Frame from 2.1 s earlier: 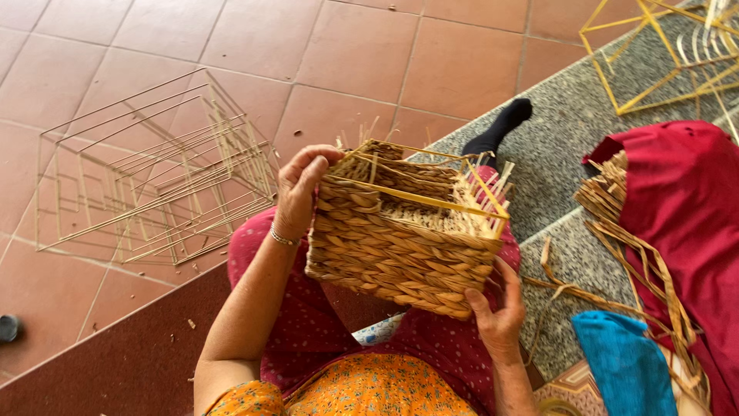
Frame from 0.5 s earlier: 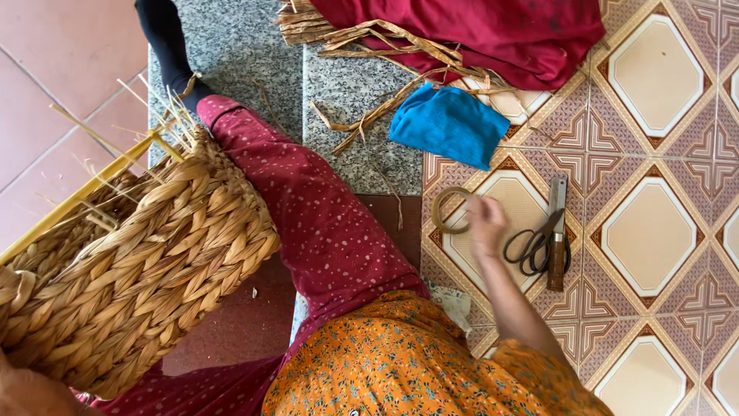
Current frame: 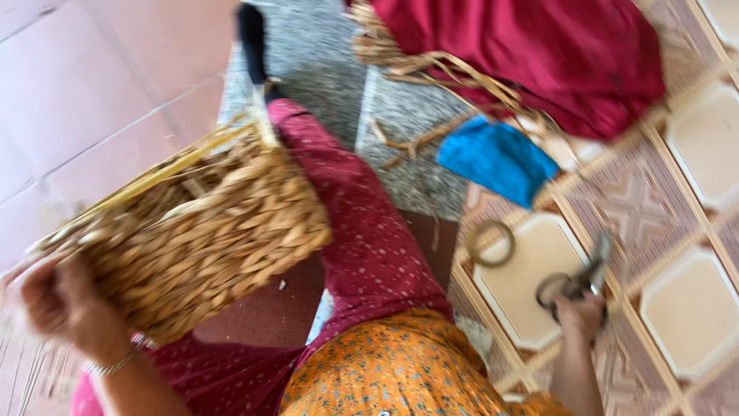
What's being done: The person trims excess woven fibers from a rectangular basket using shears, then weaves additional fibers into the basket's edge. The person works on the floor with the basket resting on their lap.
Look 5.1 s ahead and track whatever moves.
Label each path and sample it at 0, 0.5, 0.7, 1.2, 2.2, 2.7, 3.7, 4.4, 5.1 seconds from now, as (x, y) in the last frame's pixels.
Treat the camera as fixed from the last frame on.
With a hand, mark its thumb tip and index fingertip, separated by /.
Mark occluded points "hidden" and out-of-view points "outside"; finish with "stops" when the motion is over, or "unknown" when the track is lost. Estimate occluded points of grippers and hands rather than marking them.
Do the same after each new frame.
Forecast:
woven rectangular basket: (191, 237) (169, 249) (158, 249) (141, 270) (139, 267) (156, 265) stops
dark metal shears: (581, 284) (547, 239) (528, 214) (36, 295) (40, 273) (27, 276) (17, 282) (47, 268) (41, 273)
left hand: (75, 251)/(71, 259) (51, 268)/(37, 272) (48, 263)/(30, 267) (61, 262)/(41, 263) (53, 272)/(40, 276) (87, 279)/(45, 280) stops
right hand: (554, 293)/(588, 287) (511, 237)/(547, 229) (488, 232)/(517, 210) (178, 254)/(111, 219) (169, 240)/(112, 202) (157, 254)/(126, 200) (163, 265)/(98, 205) (169, 245)/(115, 195) (168, 250)/(114, 199)

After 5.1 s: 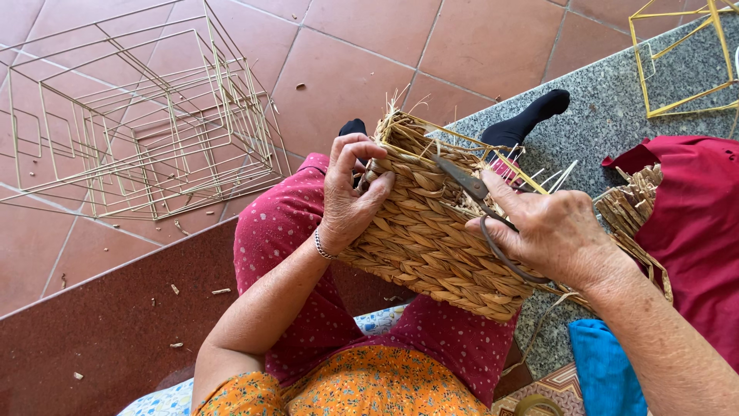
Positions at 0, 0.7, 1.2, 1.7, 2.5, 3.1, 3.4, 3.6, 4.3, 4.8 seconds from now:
woven rectangular basket: (439, 220) (447, 222) (453, 224) (453, 223) (439, 222) (430, 223) (431, 225) (427, 227) (411, 234) (361, 151)
dark metal shears: (483, 201) (547, 246) (510, 242) (482, 241) (442, 230) (454, 189) (455, 193) (476, 186) (454, 204) (438, 247)
left hand: (386, 175)/(380, 154) (426, 218)/(438, 205) (424, 213)/(438, 197) (398, 209)/(403, 199) (363, 184)/(359, 177) (380, 201)/(357, 159) (381, 203)/(357, 160) (365, 203)/(349, 165) (321, 230)/(355, 224) (322, 212)/(310, 179)
right hand: (474, 230)/(484, 167) (520, 263)/(536, 207) (490, 271)/(508, 214) (472, 270)/(476, 219) (433, 252)/(440, 197) (442, 216)/(454, 163) (448, 213)/(455, 166) (452, 198)/(463, 156) (434, 207)/(443, 183) (425, 248)/(428, 239)

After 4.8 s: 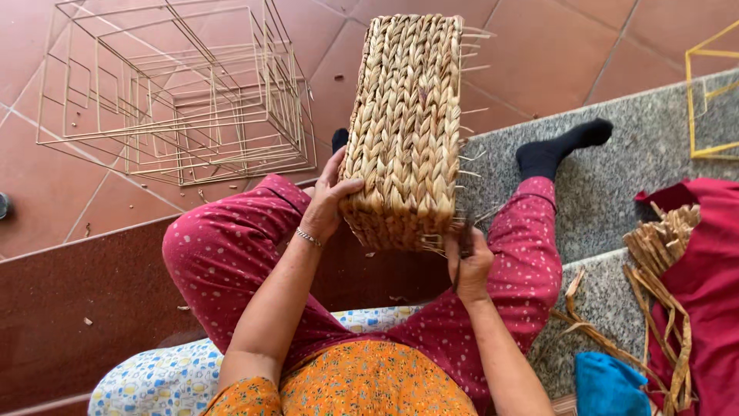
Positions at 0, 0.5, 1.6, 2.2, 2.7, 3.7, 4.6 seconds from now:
woven rectangular basket: (406, 129) (421, 147) (422, 139) (423, 140) (422, 137) (420, 134) (415, 142)
dark metal shears: (464, 240) (475, 275) (431, 250) (430, 247) (434, 249) (468, 197) (509, 179)
left hand: (358, 184)/(350, 150) (375, 229)/(363, 187) (415, 207)/(406, 208) (415, 208)/(408, 210) (400, 208)/(392, 213) (443, 166)/(439, 163) (436, 143)/(432, 136)
right hand: (451, 238)/(455, 231) (471, 276)/(460, 260) (443, 232)/(408, 248) (438, 227)/(410, 252) (438, 235)/(414, 249) (457, 217)/(472, 181) (494, 177)/(503, 160)

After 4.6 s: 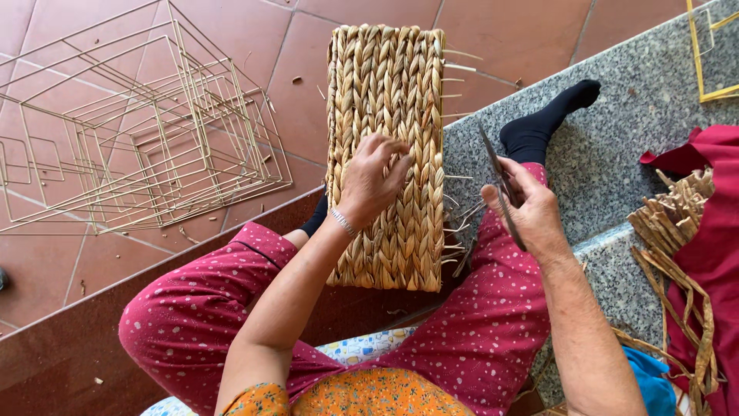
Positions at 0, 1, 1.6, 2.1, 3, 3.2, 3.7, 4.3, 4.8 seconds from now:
woven rectangular basket: (385, 158) (385, 182) (383, 178) (381, 174) (382, 177) (381, 177) (380, 178) (400, 172) (403, 175)
dark metal shears: (503, 187) (456, 138) (473, 145) (440, 149) (425, 139) (424, 139) (491, 159) (482, 264) (478, 281)
short brown fiber strip: hidden hidden (380, 112) (345, 75) stops
left hand: (410, 158)/(404, 149) (420, 120)/(418, 128) (382, 117)/(376, 99) (387, 124)/(394, 117) (390, 110)/(390, 107) (389, 110)/(387, 108) (342, 118)/(338, 109) (362, 250)/(343, 215) (383, 259)/(381, 227)
right hand: (484, 191)/(496, 161) (472, 102)/(435, 136) (456, 144)/(460, 133) (437, 178)/(443, 133) (419, 162)/(427, 117) (421, 161)/(429, 116) (477, 156)/(477, 147) (479, 259)/(467, 262) (466, 277)/(467, 267)

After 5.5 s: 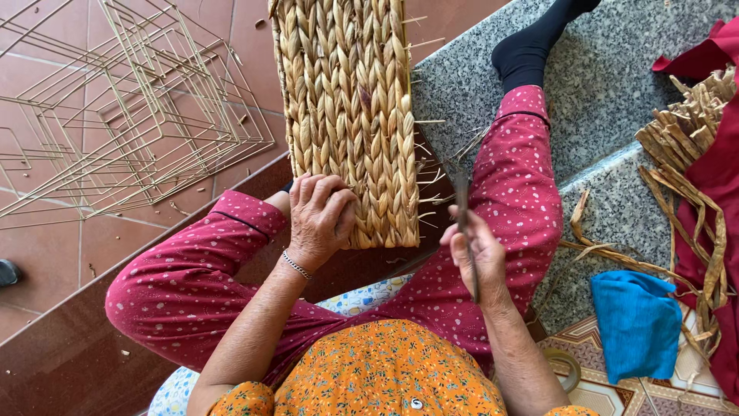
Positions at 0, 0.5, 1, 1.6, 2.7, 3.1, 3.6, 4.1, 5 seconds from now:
dark metal shears: (466, 233) (452, 230) (446, 227) (448, 233) (426, 277) (427, 260) (428, 262) (431, 256) (432, 243)
left hand: (353, 202)/(353, 194) (353, 208)/(354, 200) (353, 208)/(355, 201) (353, 208)/(355, 201) (340, 200)/(341, 194) stops
right hand: (455, 232)/(453, 208) (437, 227)/(438, 216) (440, 221)/(426, 228) (429, 233)/(438, 209) (430, 274)/(410, 255) (421, 261)/(411, 241) (418, 260)/(414, 246) (422, 257)/(421, 232) (425, 242)/(420, 224)

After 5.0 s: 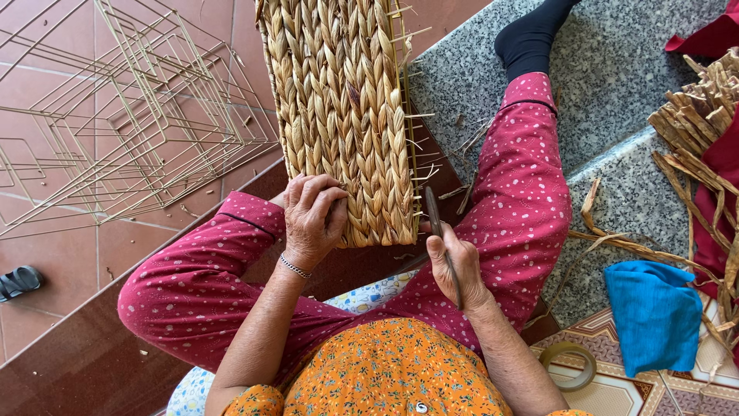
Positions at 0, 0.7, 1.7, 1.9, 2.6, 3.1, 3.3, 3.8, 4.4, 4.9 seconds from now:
woven rectangular basket: (342, 118) (343, 119) (338, 115) (338, 115) (339, 111) (339, 105) (337, 100) (343, 102) stops
dark metal shears: (440, 239) (437, 226) (431, 188) (433, 188) (433, 176) (438, 167) (441, 150) (450, 102) (438, 111) (433, 99)
right hand: (433, 239)/(427, 220) (430, 219)/(424, 213) (420, 184)/(422, 170) (423, 184)/(421, 175) (423, 169)/(424, 155) (431, 155)/(422, 161) (435, 141)/(422, 137) (445, 87)/(434, 86) (433, 95)/(423, 112) (425, 79)/(421, 104)

